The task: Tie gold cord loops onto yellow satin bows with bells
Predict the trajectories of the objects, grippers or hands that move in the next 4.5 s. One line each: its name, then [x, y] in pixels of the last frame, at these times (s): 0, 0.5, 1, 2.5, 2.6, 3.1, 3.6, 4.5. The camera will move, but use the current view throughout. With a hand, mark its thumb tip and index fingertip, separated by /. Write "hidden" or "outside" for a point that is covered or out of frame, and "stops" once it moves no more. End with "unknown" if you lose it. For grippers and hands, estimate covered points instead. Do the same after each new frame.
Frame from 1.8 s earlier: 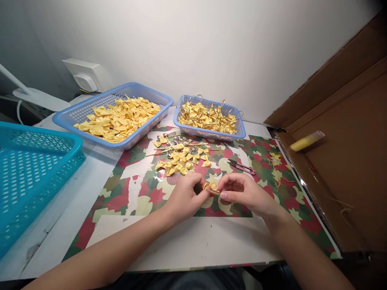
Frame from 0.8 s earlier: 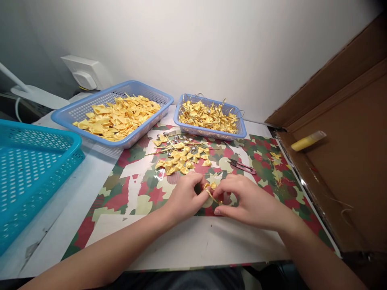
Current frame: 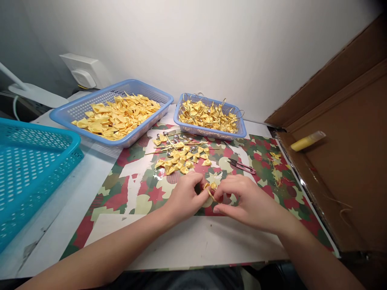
right hand: [216, 208]/[220, 209] [223, 204]/[218, 209] [225, 200]/[216, 207] [221, 190]/[216, 193] [218, 192]/[215, 190] [212, 196]/[213, 193] [215, 189]/[218, 196] [235, 165]/[233, 169]

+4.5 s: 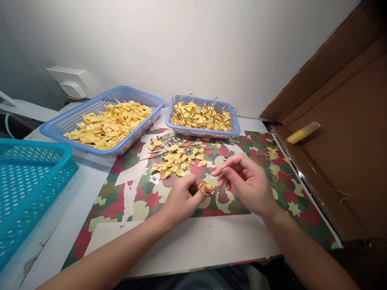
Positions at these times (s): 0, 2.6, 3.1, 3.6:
yellow satin bow with gold cord loop: [207, 188] [203, 185] [203, 192] [208, 196]
needle with yellow thread: [217, 176] [285, 149] hidden hidden
left hand: [207, 187]/[200, 195] [202, 188]/[193, 188] [207, 193]/[195, 195] [209, 197]/[199, 202]
right hand: [226, 165]/[225, 169] outside [214, 193]/[208, 196] [217, 194]/[216, 208]

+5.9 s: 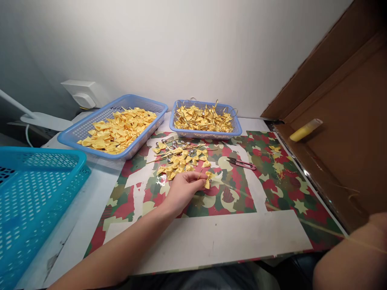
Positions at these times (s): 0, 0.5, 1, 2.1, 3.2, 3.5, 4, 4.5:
left hand: [209, 182]/[208, 180] [211, 186]/[209, 181] [212, 182]/[206, 180] [208, 181]/[200, 181] [211, 182]/[206, 184] [211, 180]/[205, 185] [208, 183]/[207, 183] [207, 185]/[208, 186]

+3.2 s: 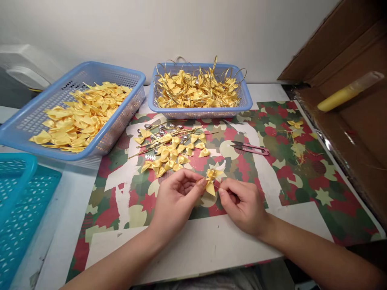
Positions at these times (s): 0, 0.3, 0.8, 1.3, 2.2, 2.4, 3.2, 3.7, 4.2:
yellow satin bow with gold cord loop: [210, 181] [211, 179] [211, 179] [212, 179] [209, 174] stops
left hand: [209, 181]/[203, 183] [209, 179]/[202, 184] [205, 183]/[204, 183] [204, 184]/[206, 188] [201, 179]/[201, 183] [201, 177]/[201, 182] [201, 180]/[202, 184] [205, 184]/[202, 180] [203, 180]/[204, 180]
right hand: [223, 189]/[228, 204] [225, 189]/[230, 202] [225, 189]/[229, 202] [226, 189]/[230, 203] [216, 190]/[216, 200] [216, 188]/[220, 201] [217, 189]/[221, 201] [217, 188]/[220, 199] [217, 191]/[226, 204]

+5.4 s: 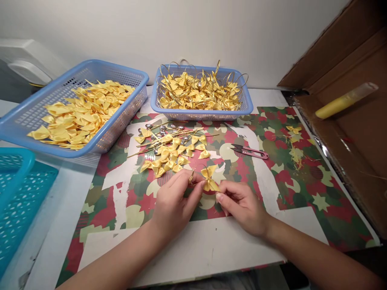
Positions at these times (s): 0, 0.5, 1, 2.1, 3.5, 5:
left hand: [199, 181]/[201, 190] [200, 181]/[202, 190] [199, 181]/[200, 191] [210, 190]/[208, 191] [211, 188]/[205, 188] [204, 184]/[203, 188]
right hand: [216, 193]/[227, 207] [217, 193]/[226, 207] [212, 199]/[222, 211] [213, 194]/[213, 206] [216, 194]/[215, 204] [244, 175]/[239, 172]

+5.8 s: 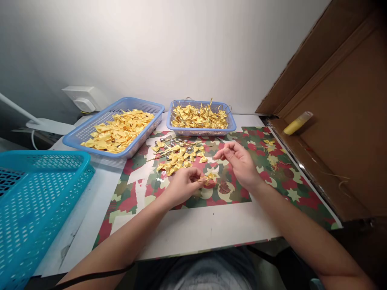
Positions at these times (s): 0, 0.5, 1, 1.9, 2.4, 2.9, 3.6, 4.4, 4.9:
yellow satin bow with gold cord loop: [209, 179] [201, 184] [202, 188] [229, 193] [229, 193] [229, 193] [229, 193] [213, 181] [220, 182]
needle with yellow thread: [213, 162] [227, 143] [258, 115] [262, 109] [232, 122] [201, 135] [219, 140] [241, 146] [254, 141]
left hand: [209, 180]/[203, 185] [208, 181]/[201, 184] [204, 183]/[202, 186] [185, 175]/[200, 169] [182, 81]/[193, 111] [220, 142]/[218, 167] [214, 162]/[214, 183] [205, 185]/[213, 175] [201, 181]/[209, 180]
right hand: [223, 148]/[222, 154] [237, 99]/[243, 111] [309, 46]/[323, 39] [307, 54]/[317, 49] [244, 84]/[248, 93] [206, 119]/[204, 116] [205, 162]/[191, 156] [257, 139]/[255, 147] [273, 126]/[270, 131]

